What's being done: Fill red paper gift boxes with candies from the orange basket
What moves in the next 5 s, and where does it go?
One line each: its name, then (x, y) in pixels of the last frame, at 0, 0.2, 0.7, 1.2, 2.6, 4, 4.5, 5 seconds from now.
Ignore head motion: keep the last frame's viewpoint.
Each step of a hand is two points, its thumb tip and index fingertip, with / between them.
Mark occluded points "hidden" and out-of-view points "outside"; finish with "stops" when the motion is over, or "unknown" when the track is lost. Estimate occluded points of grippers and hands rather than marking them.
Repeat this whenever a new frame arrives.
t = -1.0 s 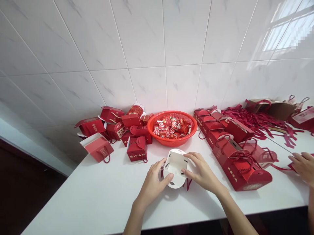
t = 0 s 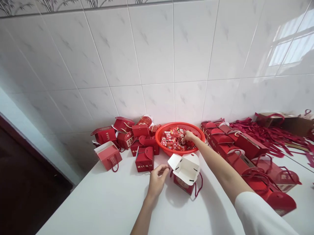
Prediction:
left hand: (169, 168)/(169, 168) (172, 170)/(174, 171) (170, 170)/(172, 171) (171, 171)/(174, 171) (173, 175)/(176, 178) (172, 179)/(177, 182) stops
right hand: (178, 136)/(179, 135) (178, 139)/(179, 139) (178, 150)/(180, 147) (180, 144)/(177, 141) (173, 144)/(175, 145) (176, 140)/(176, 141) (181, 153)/(179, 151) (179, 141)/(179, 140)

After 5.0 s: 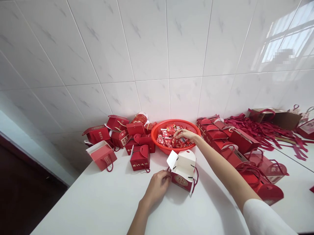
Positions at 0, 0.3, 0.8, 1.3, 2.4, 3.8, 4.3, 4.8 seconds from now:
red gift box with round gold emblem: (183, 172) (183, 172) (183, 172) (183, 172) (183, 172) (183, 172) (185, 171) (186, 179)
handful of red wrapped candies: (177, 138) (179, 134) (182, 145) (180, 149) (187, 173) (187, 173) (187, 173) hidden
red and orange wrapped candy: hidden hidden hidden hidden hidden (183, 145) (182, 170) hidden
left hand: (168, 178)/(174, 179) (168, 178)/(174, 179) (170, 178)/(175, 179) (170, 178)/(175, 178) (168, 179)/(174, 180) (169, 175)/(174, 177) (175, 167)/(171, 156) (183, 182)/(184, 180)
right hand: (175, 138)/(175, 138) (176, 135)/(175, 134) (176, 150)/(178, 150) (173, 139)/(176, 154) (172, 148)/(174, 147) (183, 143)/(179, 140) (196, 163)/(195, 154) (195, 178)/(189, 176)

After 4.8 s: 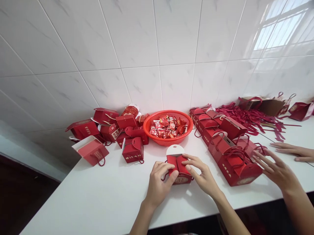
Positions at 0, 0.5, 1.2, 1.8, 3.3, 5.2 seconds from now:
red gift box with round gold emblem: (179, 167) (177, 170) (179, 172) (179, 171) (265, 149) (253, 152)
red gift box with rectangular label: (91, 151) (91, 151) (91, 151) (91, 151) (91, 151) (79, 157)
left hand: (175, 170)/(176, 168) (171, 164)/(166, 148) (173, 167)/(175, 164) (167, 166)/(164, 156) (170, 171)/(171, 171) (65, 153)/(60, 151)
right hand: (187, 166)/(181, 164) (188, 170)/(188, 160) (185, 172)/(182, 169) (189, 166)/(188, 159) (277, 123)/(279, 126) (181, 175)/(178, 177)

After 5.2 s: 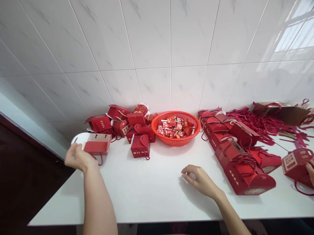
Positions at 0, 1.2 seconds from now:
red gift box with rectangular label: (94, 146) (175, 166)
left hand: (84, 141)/(80, 139) (161, 159)/(166, 149)
right hand: (185, 175)/(182, 176) (188, 159)/(185, 154)

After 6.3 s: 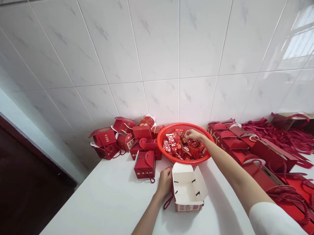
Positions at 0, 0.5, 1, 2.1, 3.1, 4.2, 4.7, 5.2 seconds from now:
bunch of red and yellow candy packets: (184, 139) (187, 140) (190, 141) (191, 141) (188, 132) (187, 147) (195, 148) (195, 152)
right hand: (184, 140)/(184, 139) (183, 136)/(187, 136) (190, 140)/(192, 139) (192, 141)/(194, 141) (190, 131)/(190, 135) (193, 154)/(195, 153) (204, 147)/(207, 152) (203, 149)/(204, 154)

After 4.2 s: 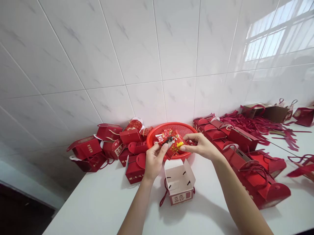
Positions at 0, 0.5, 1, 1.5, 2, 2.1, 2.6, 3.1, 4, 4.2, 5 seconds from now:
bunch of red and yellow candy packets: (175, 143) (181, 143) (182, 146) (178, 144) (173, 144) (173, 144) (176, 145) (180, 144) (177, 147) (178, 148) (177, 145)
left hand: (168, 144)/(171, 143) (172, 146)/(175, 141) (183, 151)/(182, 147) (175, 147)/(169, 133) (171, 145)/(176, 145) (176, 148)/(178, 148) (170, 145)/(171, 148) (172, 147)/(172, 151) (173, 146)/(173, 160) (174, 147)/(176, 158) (163, 144)/(167, 142)
right hand: (179, 147)/(182, 147) (188, 140)/(192, 144) (187, 142)/(189, 146) (185, 139)/(184, 142) (178, 144)/(176, 136) (177, 142)/(175, 138) (185, 144)/(182, 140) (190, 134)/(192, 138) (185, 139)/(187, 142) (185, 139)/(186, 142) (187, 137)/(189, 142)

